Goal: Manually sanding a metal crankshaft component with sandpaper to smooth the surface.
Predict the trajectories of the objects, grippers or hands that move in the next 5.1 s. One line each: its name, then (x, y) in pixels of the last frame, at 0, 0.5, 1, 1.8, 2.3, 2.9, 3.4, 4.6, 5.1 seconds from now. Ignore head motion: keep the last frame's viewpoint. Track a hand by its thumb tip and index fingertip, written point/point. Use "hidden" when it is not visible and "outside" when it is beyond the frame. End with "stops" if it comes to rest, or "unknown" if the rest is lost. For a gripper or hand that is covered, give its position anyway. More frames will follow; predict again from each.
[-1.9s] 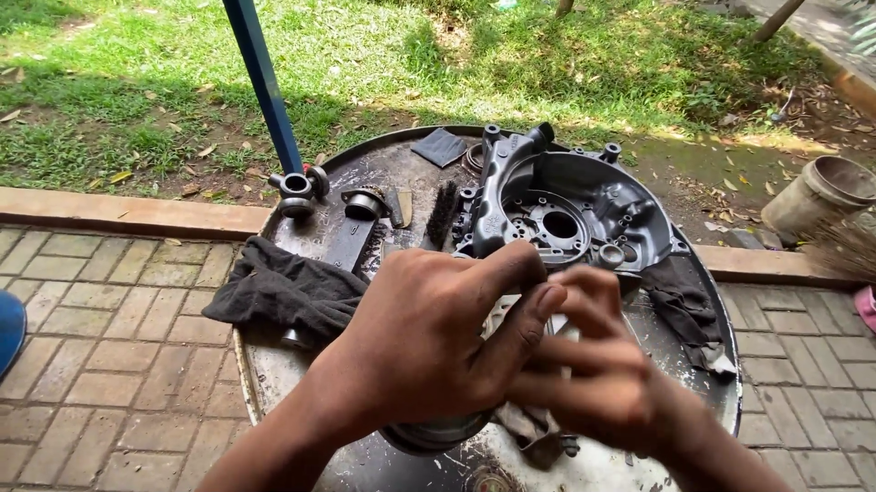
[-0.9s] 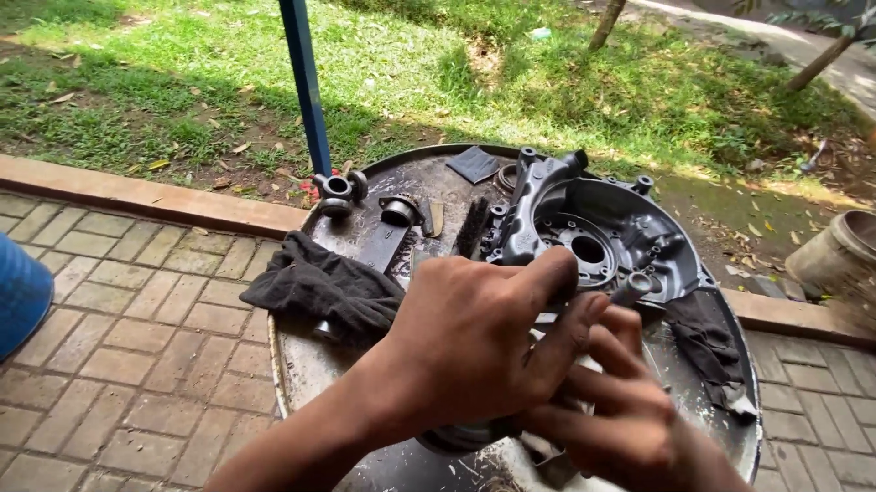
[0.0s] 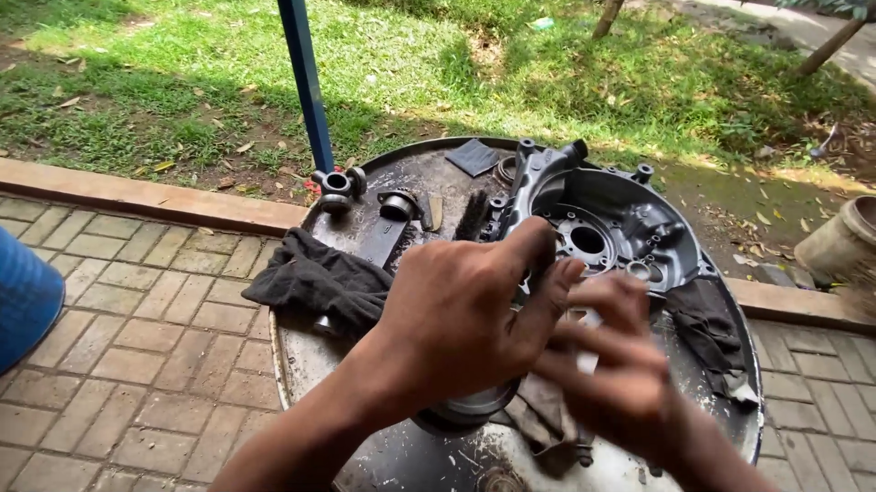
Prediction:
metal crankshaft: (468, 406) (471, 399) (468, 382) (475, 425) (465, 395) (462, 402) (463, 412) stops
small piece of gray sandpaper: hidden hidden hidden (521, 428) (504, 397) (510, 399) (515, 401) hidden hidden
left hand: (572, 273)/(532, 277) (586, 283)/(515, 314) (544, 278)/(511, 299) (539, 357)/(546, 331) (531, 313)/(506, 301) (539, 340)/(511, 325) (528, 336)/(506, 330) (524, 336)/(504, 324) (515, 346)/(495, 332)
right hand: (550, 352)/(532, 361) (553, 349)/(529, 360) (551, 317)/(533, 315) (549, 407)/(541, 415) (540, 380)/(521, 382) (539, 366)/(522, 365) (538, 374)/(515, 392) (541, 360)/(513, 366) (543, 351)/(521, 361)

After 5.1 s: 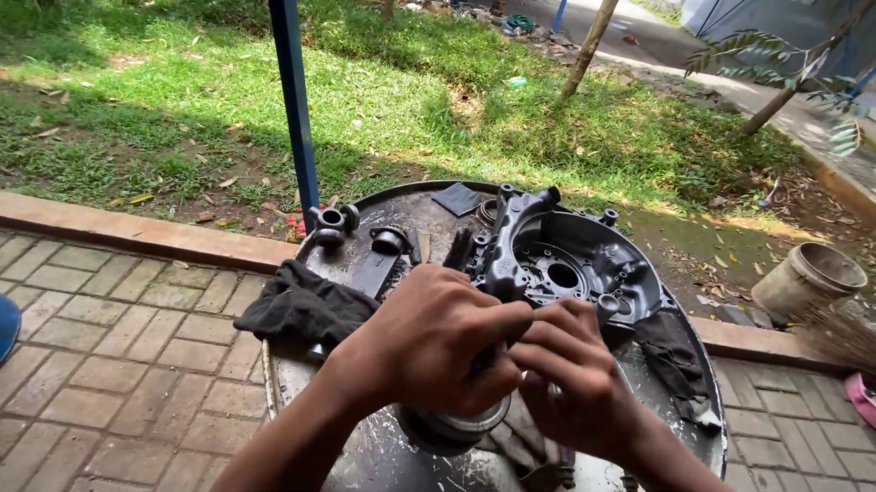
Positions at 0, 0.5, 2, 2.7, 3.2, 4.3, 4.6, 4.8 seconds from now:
metal crankshaft: (454, 422) (452, 425) (463, 406) (455, 408) (453, 395) (473, 396) (472, 403) (457, 413)
small piece of gray sandpaper: hidden hidden (523, 330) (524, 334) (508, 428) (528, 343) (539, 340) (501, 406)
left hand: (505, 363)/(487, 349) (506, 367)/(485, 354) (480, 352)/(469, 346) (479, 350)/(467, 346) (490, 324)/(470, 329) (508, 336)/(512, 331) (510, 339)/(497, 332) (507, 337)/(502, 334)
right hand: (529, 367)/(509, 378) (517, 385)/(506, 389) (555, 356)/(550, 378) (553, 372)/(506, 350) (515, 413)/(480, 400) (562, 354)/(527, 335) (549, 384)/(543, 379) (529, 435)/(508, 421)

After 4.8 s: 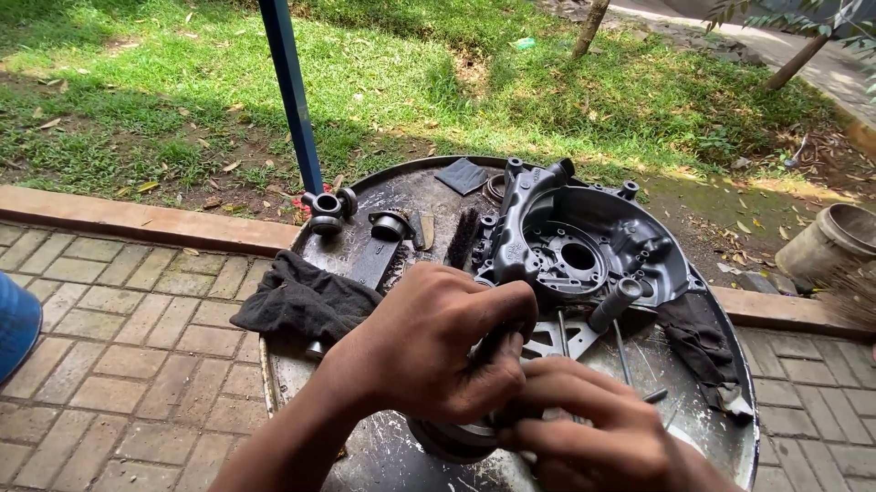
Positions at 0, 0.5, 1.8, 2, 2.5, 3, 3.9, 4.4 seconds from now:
metal crankshaft: (458, 430) (467, 433) (467, 413) (482, 419) (483, 428) (482, 423) (481, 438) (474, 424)
small piece of gray sandpaper: (509, 420) hidden (526, 361) (542, 334) (551, 334) (547, 333) (575, 369) (576, 385)
left hand: (515, 342)/(510, 339) (517, 367)/(497, 344) (515, 334)/(506, 325) (526, 353)/(512, 338) (528, 359)/(558, 331) (533, 343)/(537, 328) (521, 364)/(519, 355) (519, 344)/(500, 335)
right hand: (542, 455)/(518, 435) (553, 401)/(530, 394) (566, 430)/(528, 412) (564, 405)/(533, 393) (583, 411)/(540, 395) (586, 407)/(536, 373) (552, 384)/(541, 371) (541, 395)/(537, 391)

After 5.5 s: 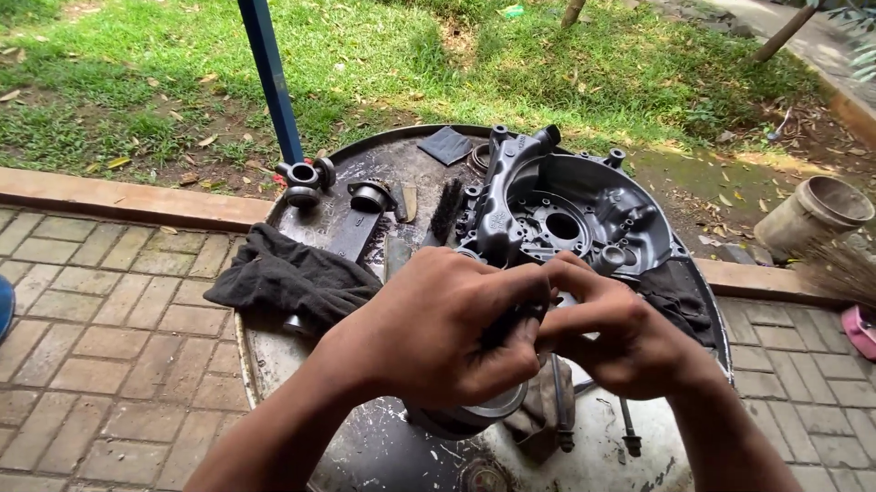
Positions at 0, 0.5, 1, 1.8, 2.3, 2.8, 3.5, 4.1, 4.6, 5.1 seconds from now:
metal crankshaft: (465, 411) (467, 419) (468, 404) (458, 376) (466, 384) (468, 393) (454, 399) (460, 400) (451, 416) (430, 431)
small piece of gray sandpaper: (537, 309) (542, 327) (531, 320) (514, 309) (514, 314) (509, 344) (500, 389) hidden hidden hidden
left hand: (526, 340)/(554, 303) (522, 357)/(562, 325) (516, 331)/(507, 322) (503, 301)/(486, 297) (509, 313)/(495, 298) (508, 319)/(494, 306) (510, 314)/(491, 301) (510, 328)/(490, 301) (493, 345)/(476, 327) (487, 369)/(484, 343)
right hand: (548, 346)/(540, 359) (554, 352)/(535, 365) (552, 344)/(512, 351) (538, 328)/(503, 327) (545, 331)/(512, 332) (542, 341)/(512, 341) (535, 370)/(509, 373) (535, 352)/(515, 347) (538, 358)/(507, 356) (524, 397)/(503, 398)

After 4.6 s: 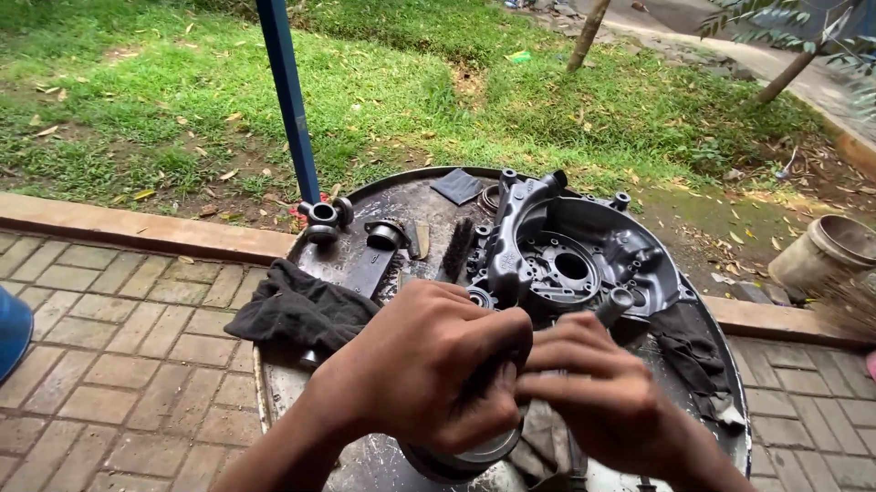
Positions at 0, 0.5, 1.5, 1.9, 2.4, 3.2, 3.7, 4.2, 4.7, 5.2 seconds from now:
metal crankshaft: (463, 452) (443, 466) (466, 437) (474, 433) (466, 447) (463, 448) (472, 453) (457, 427) (443, 439) (452, 455)
small piece of gray sandpaper: hidden hidden (506, 406) (529, 356) (528, 357) hidden hidden (510, 367) (499, 430) hidden
left hand: (503, 383)/(486, 364) (498, 405)/(495, 380) (513, 357)/(503, 346) (510, 364)/(499, 350) (497, 376)/(492, 361) (506, 383)/(495, 358) (511, 390)/(504, 359) (497, 360)/(483, 338) (503, 372)/(487, 336) (511, 381)/(491, 353)
right hand: (547, 396)/(516, 393) (533, 434)/(513, 435) (549, 411)/(520, 398) (558, 364)/(531, 360) (587, 394)/(589, 396) (547, 403)/(522, 391) (551, 403)/(530, 396) (539, 394)/(522, 384) (532, 430)/(510, 413) (536, 422)/(518, 411)

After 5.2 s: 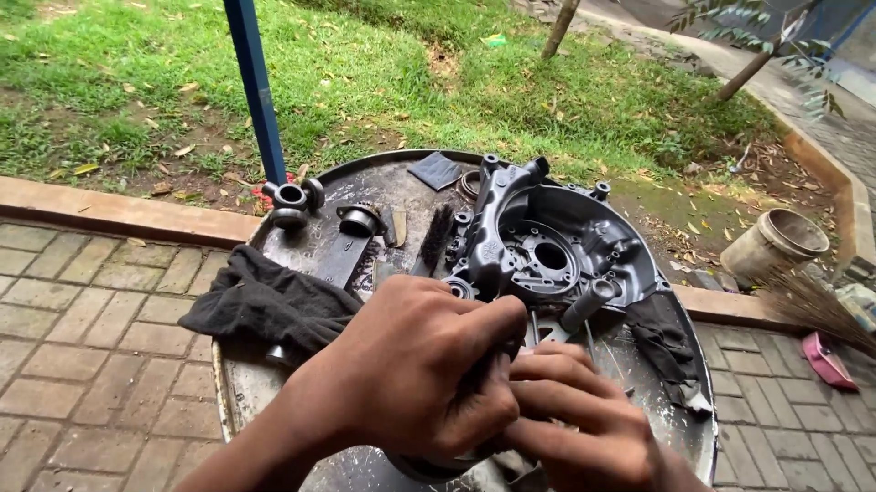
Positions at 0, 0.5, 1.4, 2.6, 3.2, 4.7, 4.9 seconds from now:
metal crankshaft: (441, 465) (442, 459) (467, 465) (448, 461) (461, 440) (445, 461) (446, 471)
small piece of gray sandpaper: hidden hidden hidden (497, 427) (513, 337) hidden hidden
left hand: (504, 382)/(483, 352) (509, 363)/(488, 339) (517, 376)/(493, 354) (519, 358)/(487, 345) (508, 349)/(480, 340) (515, 354)/(482, 346) (510, 388)/(484, 364)
right hand: (528, 424)/(507, 411) (530, 403)/(509, 394) (532, 397)/(519, 388) (527, 431)/(505, 414) (534, 391)/(509, 380) (516, 410)/(507, 400) (530, 463)/(521, 409)

